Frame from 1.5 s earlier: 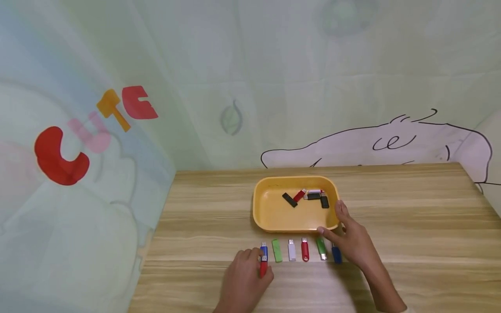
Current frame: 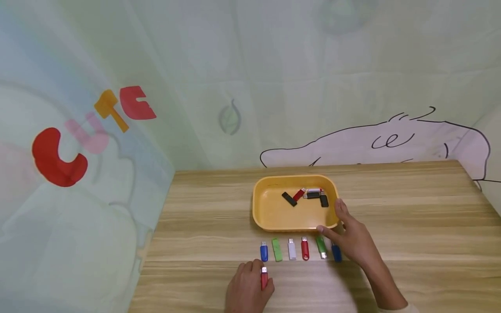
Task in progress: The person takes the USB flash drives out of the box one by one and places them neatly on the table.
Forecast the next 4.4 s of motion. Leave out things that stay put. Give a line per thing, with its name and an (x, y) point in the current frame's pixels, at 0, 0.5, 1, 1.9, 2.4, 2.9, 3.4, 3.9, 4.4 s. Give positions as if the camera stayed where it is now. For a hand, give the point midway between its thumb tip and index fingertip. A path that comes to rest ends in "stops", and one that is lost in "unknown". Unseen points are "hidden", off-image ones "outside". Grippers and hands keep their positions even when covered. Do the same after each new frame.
left hand: (259, 273) (259, 272) (259, 273) (258, 220) (269, 206) (274, 198) (281, 200) stops

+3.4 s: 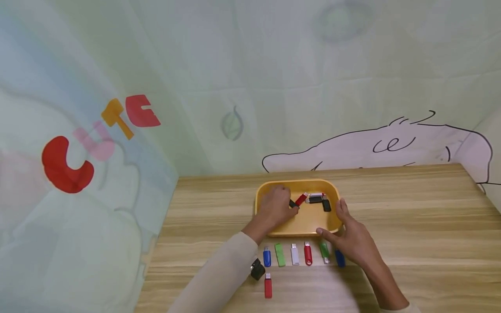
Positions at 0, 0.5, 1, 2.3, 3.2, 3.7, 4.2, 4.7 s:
long black USB flash drive: (293, 204) (294, 205) (294, 206) (286, 215) (279, 239) (280, 247) (281, 260) (282, 273)
left hand: (283, 205) (284, 204) (284, 204) (280, 215) (273, 238) (273, 246) (275, 259) (276, 271)

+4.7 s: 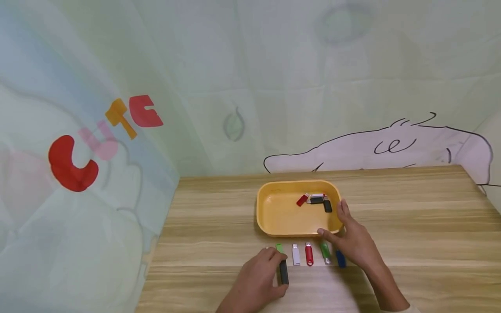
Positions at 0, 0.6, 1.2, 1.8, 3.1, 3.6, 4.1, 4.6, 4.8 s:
long black USB flash drive: (283, 272) (286, 282) (286, 287) stops
left hand: (277, 271) (281, 281) (280, 286) (280, 287) (281, 280) (274, 245) (279, 226) (283, 211) (285, 208)

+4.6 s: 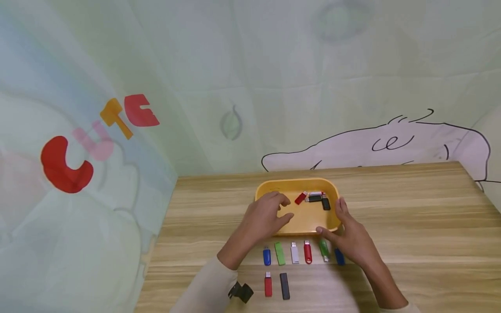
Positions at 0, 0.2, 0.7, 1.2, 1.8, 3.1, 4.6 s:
left hand: (281, 210) (283, 207) (286, 198) (288, 195) (291, 198) (288, 202) (286, 208)

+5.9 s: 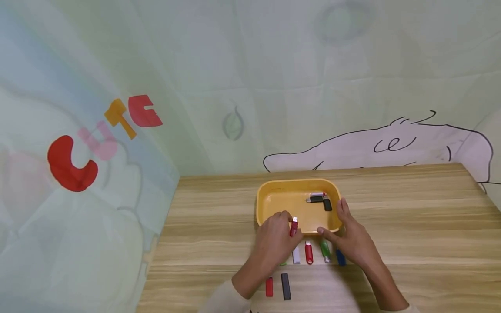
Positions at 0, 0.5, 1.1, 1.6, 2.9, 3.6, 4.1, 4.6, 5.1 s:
dark red USB flash drive: (294, 227) (296, 239) (297, 250) (298, 262) (300, 275) stops
left hand: (286, 226) (287, 240) (289, 253) (290, 264) (292, 276) stops

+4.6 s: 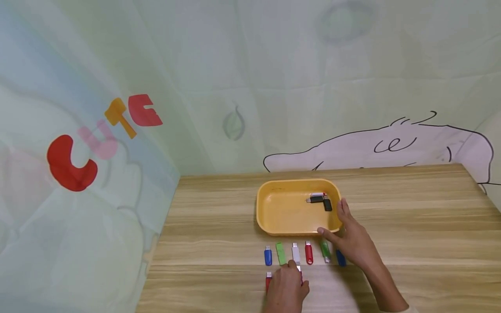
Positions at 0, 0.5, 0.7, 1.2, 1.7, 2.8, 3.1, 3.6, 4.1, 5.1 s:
left hand: (291, 277) (291, 275) (291, 271) (284, 254) (284, 232) (292, 205) (294, 202) (299, 197) (300, 197) (307, 198)

